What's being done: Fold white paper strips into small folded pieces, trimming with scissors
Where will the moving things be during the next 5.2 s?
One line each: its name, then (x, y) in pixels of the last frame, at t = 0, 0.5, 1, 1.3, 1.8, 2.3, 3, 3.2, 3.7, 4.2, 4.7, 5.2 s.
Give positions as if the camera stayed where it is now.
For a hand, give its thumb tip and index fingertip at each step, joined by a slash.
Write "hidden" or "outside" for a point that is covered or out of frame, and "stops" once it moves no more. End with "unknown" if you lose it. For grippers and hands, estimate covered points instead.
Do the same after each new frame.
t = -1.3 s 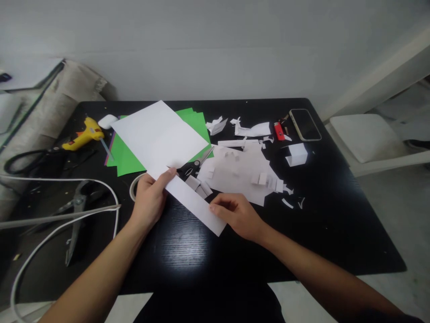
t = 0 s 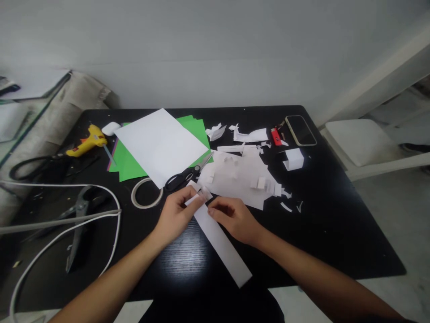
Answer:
long white paper strip: (218, 237) (175, 197) (197, 208) (202, 205) (200, 209) (199, 212) (226, 240) (226, 245) (224, 236) (209, 218) (176, 199) (206, 230)
left hand: (206, 195)/(198, 207) (156, 166)/(150, 176) (189, 179)/(186, 187) (199, 189)/(197, 187) (186, 183)/(183, 184) (187, 181)/(184, 177) (203, 215)/(203, 218) (200, 223)/(203, 225) (190, 202)/(187, 204) (195, 189)/(192, 198) (151, 168)/(142, 176) (193, 193)/(191, 200)
right hand: (208, 211)/(207, 217) (211, 217)/(212, 223) (204, 212)/(203, 219) (206, 206)/(205, 214) (205, 211)/(206, 220) (204, 213)/(204, 219) (203, 223)/(206, 230) (203, 229)/(205, 236) (204, 219)/(209, 228) (206, 210)/(208, 220) (215, 221)/(218, 232) (215, 201)/(218, 212)

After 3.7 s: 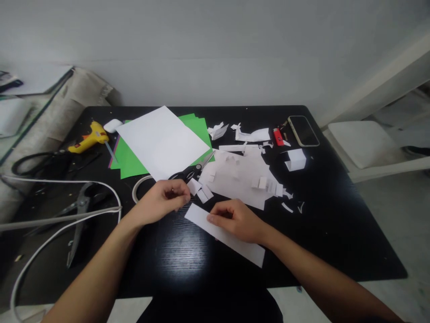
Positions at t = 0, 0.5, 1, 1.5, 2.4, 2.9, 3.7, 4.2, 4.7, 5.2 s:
long white paper strip: (224, 235) (210, 217) (177, 197) (207, 229) (213, 230) (212, 226) (212, 224) (206, 208) (208, 181) (205, 180)
left hand: (191, 200)/(188, 203) (196, 188)/(193, 197) (153, 166)/(144, 173) (194, 192)/(192, 199) (210, 199)/(207, 199) (207, 198)/(208, 195) (204, 195)/(203, 198) (204, 196)/(207, 201) (192, 188)/(187, 189) (188, 181)/(185, 184)
right hand: (205, 218)/(210, 226) (207, 209)/(209, 219) (216, 220)/(219, 231) (216, 200)/(219, 211) (210, 206)/(212, 199) (211, 204)/(212, 196) (213, 201)/(213, 196) (219, 193)/(222, 191) (232, 180)/(238, 168) (228, 186)/(232, 173)

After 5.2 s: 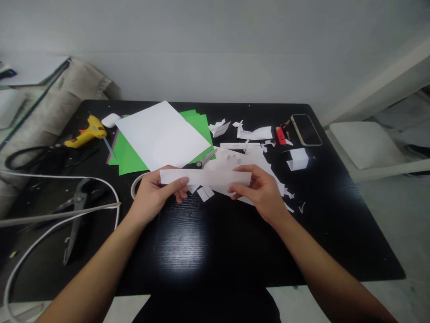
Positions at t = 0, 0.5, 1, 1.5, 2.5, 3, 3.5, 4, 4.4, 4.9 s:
long white paper strip: (206, 178) (208, 180) (208, 194) (226, 229) (227, 224) (227, 221) stops
left hand: (189, 179)/(185, 182) (185, 179)/(186, 175) (182, 186)/(185, 184) (204, 210)/(208, 207) (206, 198)/(203, 198) (209, 199)/(207, 206) (213, 199)/(212, 213) (210, 198)/(206, 208) (205, 191)/(202, 197) (202, 188)/(198, 191)
right hand: (230, 185)/(233, 171) (232, 182)/(234, 176) (233, 194)/(233, 190) (211, 206)/(204, 218) (204, 215)/(208, 217) (207, 207)/(206, 207) (206, 212)/(208, 213) (205, 212)/(203, 209) stops

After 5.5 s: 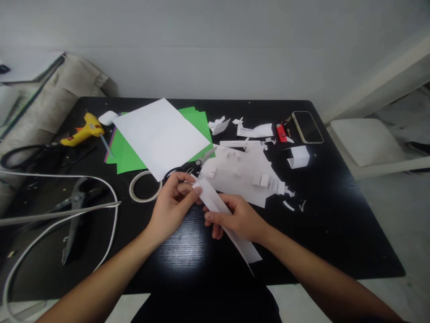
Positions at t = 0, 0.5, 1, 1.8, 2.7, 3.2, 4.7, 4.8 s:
long white paper strip: (226, 221) (227, 222) (229, 224) (231, 250) (243, 240) stops
left hand: (201, 187)/(194, 183) (204, 194)/(201, 189) (203, 194)/(200, 190) (211, 203)/(204, 202) (214, 206)/(215, 196) (214, 207)/(213, 200) (213, 208)/(212, 205) (213, 208)/(212, 204)
right hand: (203, 215)/(203, 210) (207, 204)/(208, 210) (207, 204)/(210, 211) (211, 200)/(213, 204) (213, 197)/(213, 202) (213, 199)/(214, 206) stops

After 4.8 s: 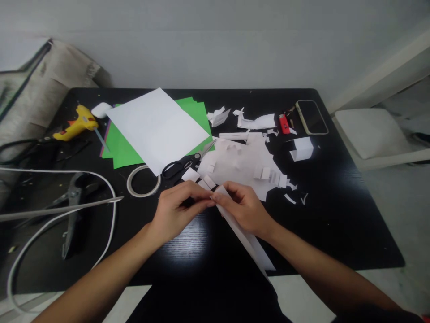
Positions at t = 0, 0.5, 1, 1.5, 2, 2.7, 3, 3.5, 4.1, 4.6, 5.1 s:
long white paper strip: (244, 231) (244, 238) (243, 228) (241, 225) (242, 225) (241, 226) (240, 227) (237, 224) (236, 224) (233, 220) (229, 217)
left hand: (212, 202)/(211, 198) (210, 195)/(207, 206) (205, 191)/(206, 200) (206, 191)/(204, 202) (202, 188)/(203, 199) (205, 191)/(203, 201) (207, 190)/(204, 202) (205, 188)/(200, 200) (206, 187)/(202, 202) (207, 187)/(198, 202) (210, 191)/(205, 201)
right hand: (212, 195)/(215, 202) (208, 197)/(214, 204) (210, 194)/(207, 205) (209, 195)/(208, 205) (210, 193)/(209, 205) (208, 197)/(207, 207) (207, 196)/(205, 208) (207, 198)/(205, 209) stops

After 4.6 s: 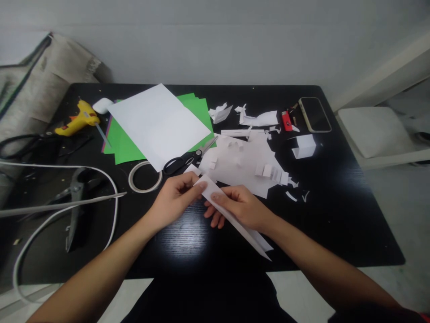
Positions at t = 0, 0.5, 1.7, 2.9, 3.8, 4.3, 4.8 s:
long white paper strip: (234, 215) (230, 213) (222, 201) (214, 195) (212, 195) (211, 193) (205, 190)

